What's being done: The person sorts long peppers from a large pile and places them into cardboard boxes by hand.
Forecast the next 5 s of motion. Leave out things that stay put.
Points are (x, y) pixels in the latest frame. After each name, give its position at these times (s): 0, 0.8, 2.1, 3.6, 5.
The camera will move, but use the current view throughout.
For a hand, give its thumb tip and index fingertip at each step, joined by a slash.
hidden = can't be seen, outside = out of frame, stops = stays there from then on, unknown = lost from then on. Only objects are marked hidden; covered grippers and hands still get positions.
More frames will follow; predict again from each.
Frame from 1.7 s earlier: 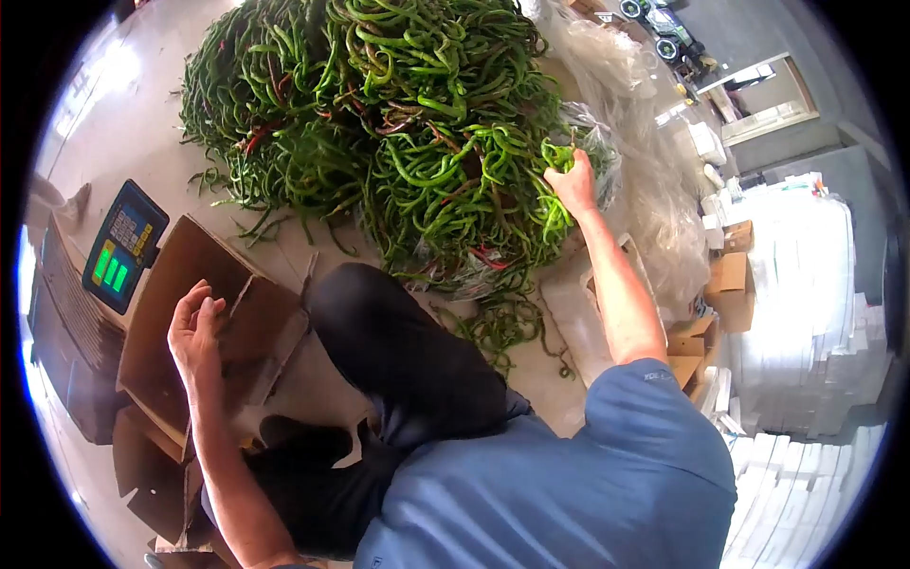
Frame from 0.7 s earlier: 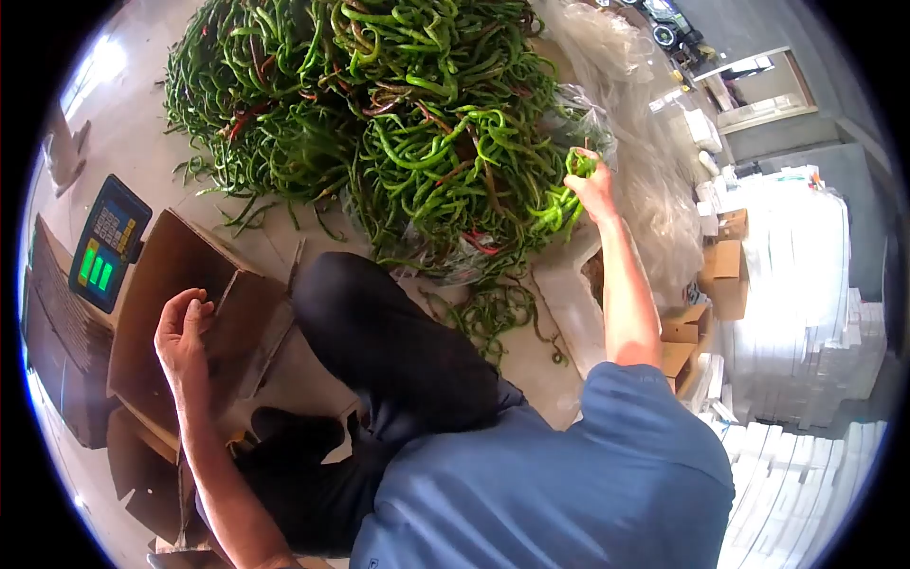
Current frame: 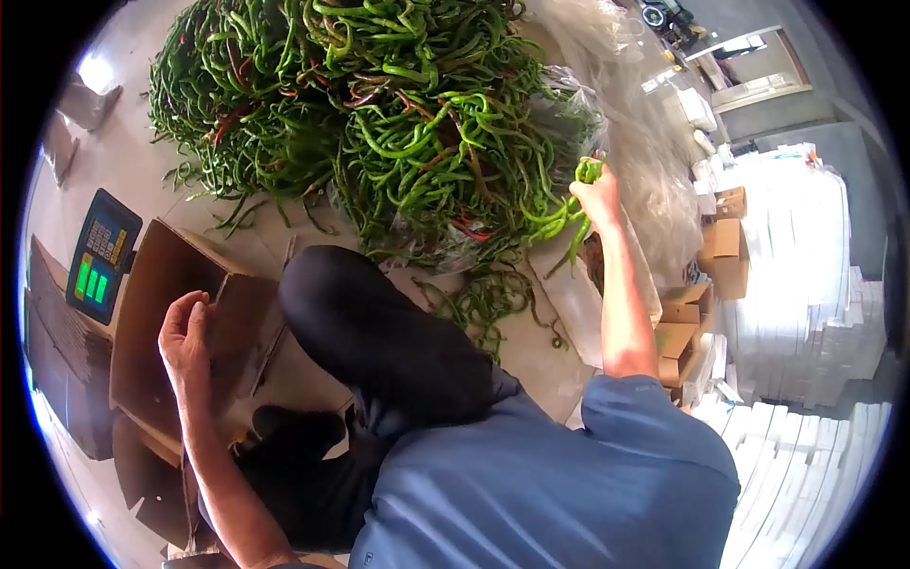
bunch of long green peppers: (573, 202) (450, 64) (94, 257) (184, 162) (149, 196)
left hand: (197, 302)/(201, 293) (198, 314)/(198, 299) (121, 352)/(123, 334) unknown
right hand: (574, 184)/(580, 164) (435, 18)/outside (46, 214)/(52, 214) (158, 102)/(159, 106) (113, 146)/(104, 140)

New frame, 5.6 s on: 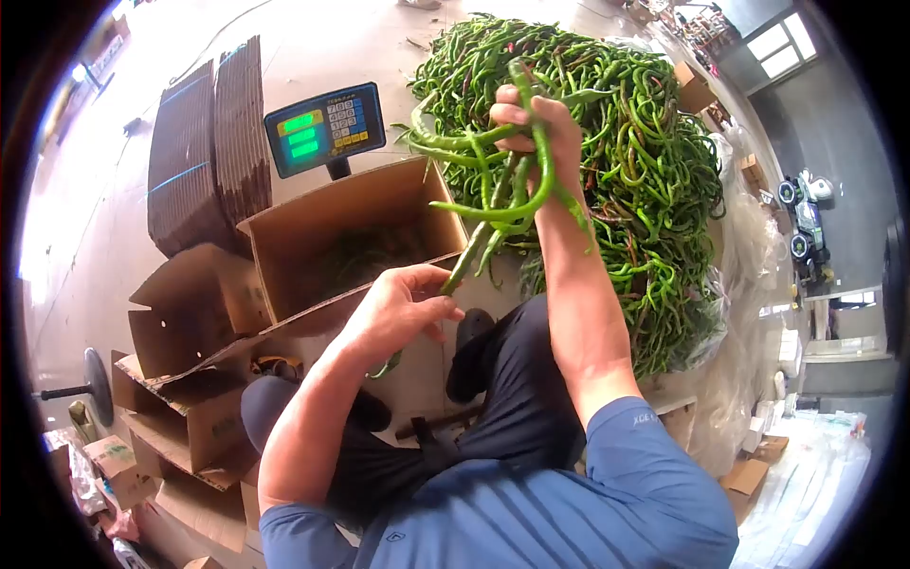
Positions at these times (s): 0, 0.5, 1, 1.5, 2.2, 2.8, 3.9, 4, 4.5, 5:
bunch of long green peppers: (509, 164) (577, 153) (608, 157) (612, 154) (564, 147) (520, 146) (420, 159) (417, 160) (410, 155) (426, 136)
long olive-green pepper with brownish end: (473, 246) (475, 235) (472, 227) (455, 223) (202, 228) hidden hidden hidden hidden hidden
left hand: (457, 303)/(461, 289) (429, 297)/(430, 272) (416, 293)/(412, 270) (392, 297)/(386, 272) (173, 298)/(167, 286) (154, 313)/(148, 302) (359, 206)/(396, 200) (360, 203)/(403, 201) (360, 217)/(371, 215) (348, 227)/(358, 231)
right hand: (537, 96)/(509, 76) (614, 106)/(591, 93) (649, 120)/(625, 89) (646, 120)/(624, 91) (599, 102)/(565, 73) (558, 97)/(517, 73) (423, 88)/(414, 98) (420, 86)/(407, 95) (417, 88)/(401, 81) (447, 76)/(433, 67)

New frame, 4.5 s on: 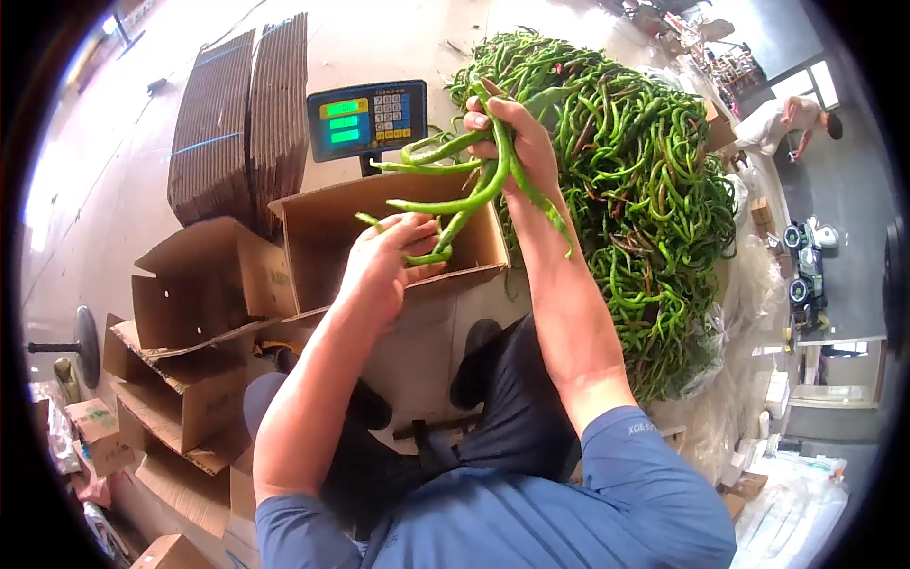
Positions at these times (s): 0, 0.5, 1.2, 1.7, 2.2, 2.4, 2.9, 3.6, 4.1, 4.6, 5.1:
bunch of long green peppers: (476, 164) (496, 148) (438, 160) (382, 163) (366, 176) (353, 175) (374, 206) (387, 201) stops
long light green pepper: hidden hidden hidden hidden hidden hidden hidden hidden (445, 209) (439, 206) (502, 212)
left hand: (415, 216)/(423, 215) (403, 225)/(409, 230) (495, 256)/(422, 164) (438, 267)/(439, 205) (439, 212)/(408, 177) (429, 202)/(410, 172) (400, 219)/(406, 199) (421, 218)/(425, 198) (420, 222)/(396, 192) (427, 225)/(402, 219) (387, 223)/(379, 206)
right hand: (497, 99)/(478, 89) (529, 94)/(513, 81) (408, 161)/(416, 106) (379, 179)/(388, 108) (356, 200)/(381, 134) (351, 189)/(375, 140) (435, 119)/(406, 120) (427, 220)/(440, 216) (414, 244)/(410, 214) (453, 201)/(440, 191) (576, 149)/(571, 133)

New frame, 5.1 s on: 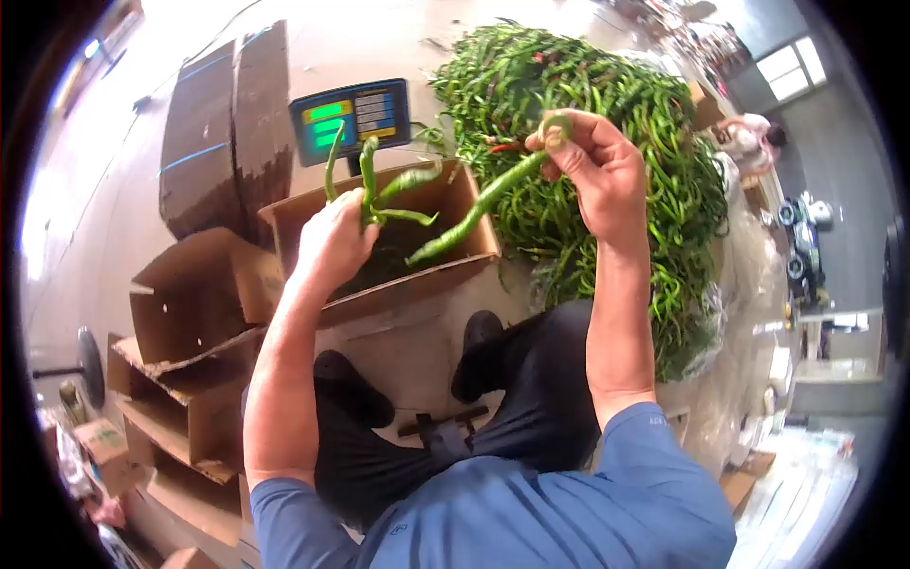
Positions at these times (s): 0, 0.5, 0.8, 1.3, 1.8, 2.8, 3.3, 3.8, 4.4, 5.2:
bunch of long green peppers: (370, 196) (419, 251) (400, 245) hidden hidden hidden hidden hidden hidden hidden
long light green pepper: (483, 202) (684, 304) (718, 409) hidden hidden hidden hidden hidden hidden hidden
tangled bunch of curly green peppers: hidden hidden hidden hidden (648, 290) (648, 290) (648, 290) (635, 287) (679, 294) (729, 281)
long red-brown pepper: hidden hidden hidden hidden hidden hidden hidden hidden (624, 355) (663, 251)
left hand: (374, 221)/(365, 205) (401, 269)/(401, 262) (395, 263)/(382, 257) (426, 246)/(418, 221) (463, 273)/(466, 243) (466, 298)/(472, 268) (458, 298)/(465, 269) (460, 299)/(466, 270) stops
right hand: (553, 135)/(547, 119) (736, 318)/(733, 313) (734, 435)/(731, 434) (666, 361)/(681, 344) (634, 293)/(633, 285) (647, 307)/(647, 295) (606, 336)/(613, 275) (618, 316)/(613, 296) (699, 302)/(714, 282) (752, 278)/(759, 271)

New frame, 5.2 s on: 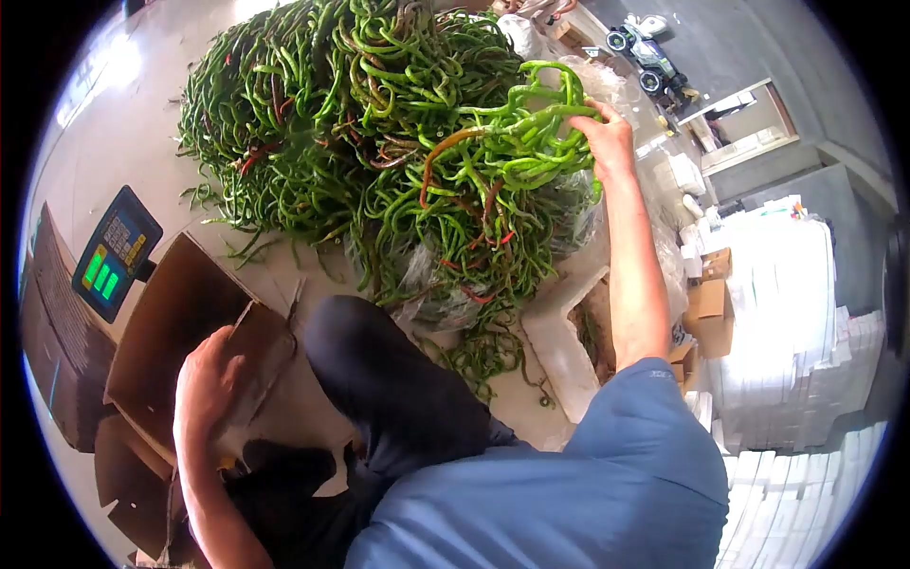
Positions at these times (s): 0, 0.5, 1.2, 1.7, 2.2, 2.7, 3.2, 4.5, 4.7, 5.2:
tangled bunch of curly green peppers: (533, 135) (545, 121) (552, 136) (530, 162) (519, 165) (516, 172) (501, 184) (563, 136) (496, 133) (114, 353)
long red-brown pepper: (434, 154) (457, 163) (471, 180) (437, 167) (487, 270) (503, 267) (253, 284) hidden hidden hidden
left hand: (238, 363)/(231, 331) (239, 346)/(233, 319) (472, 195)/(465, 173) (443, 184)/(436, 167) (489, 207)/(494, 212) (482, 202)/(491, 204) (124, 320)/(137, 309) (286, 270)/(298, 248) (275, 243)/(312, 235) (78, 364)/(118, 296)
right hand: (568, 114)/(574, 101) (580, 108)/(590, 89) (582, 125)/(587, 103) (546, 156)/(550, 136) (528, 147)/(531, 134) (525, 154)/(527, 139) (528, 163)/(535, 151) (599, 118)/(587, 86) (533, 94)/(519, 54) (123, 261)/(121, 226)

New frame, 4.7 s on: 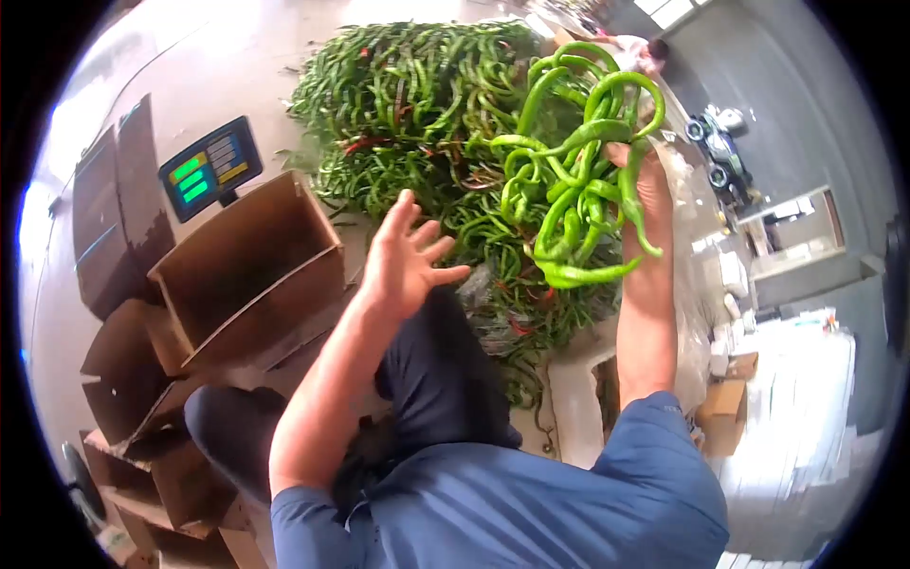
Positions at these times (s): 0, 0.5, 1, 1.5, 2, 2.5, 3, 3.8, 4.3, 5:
tangled bunch of curly green peppers: (580, 168) (306, 181) (254, 194) (250, 197) (245, 201) (245, 206) (238, 207) (256, 219) (254, 233) (262, 240)
left hand: (405, 194)/(417, 211) (180, 206)/(243, 181) (188, 211)/(199, 193) (185, 209)/(194, 193) (188, 218)/(198, 197) (176, 222)/(189, 203) (168, 227)/(179, 203) (205, 242)/(204, 227) (176, 234)/(174, 228) (224, 239)/(197, 218)
right hand: (608, 149)/(604, 121) (300, 143)/(296, 123) (247, 161)/(242, 158) (255, 165)/(240, 158) (240, 173)/(231, 170) (242, 174)/(232, 172) (244, 170)/(229, 176) (233, 199)/(226, 197) (233, 226)/(228, 227) (229, 233)/(232, 235)

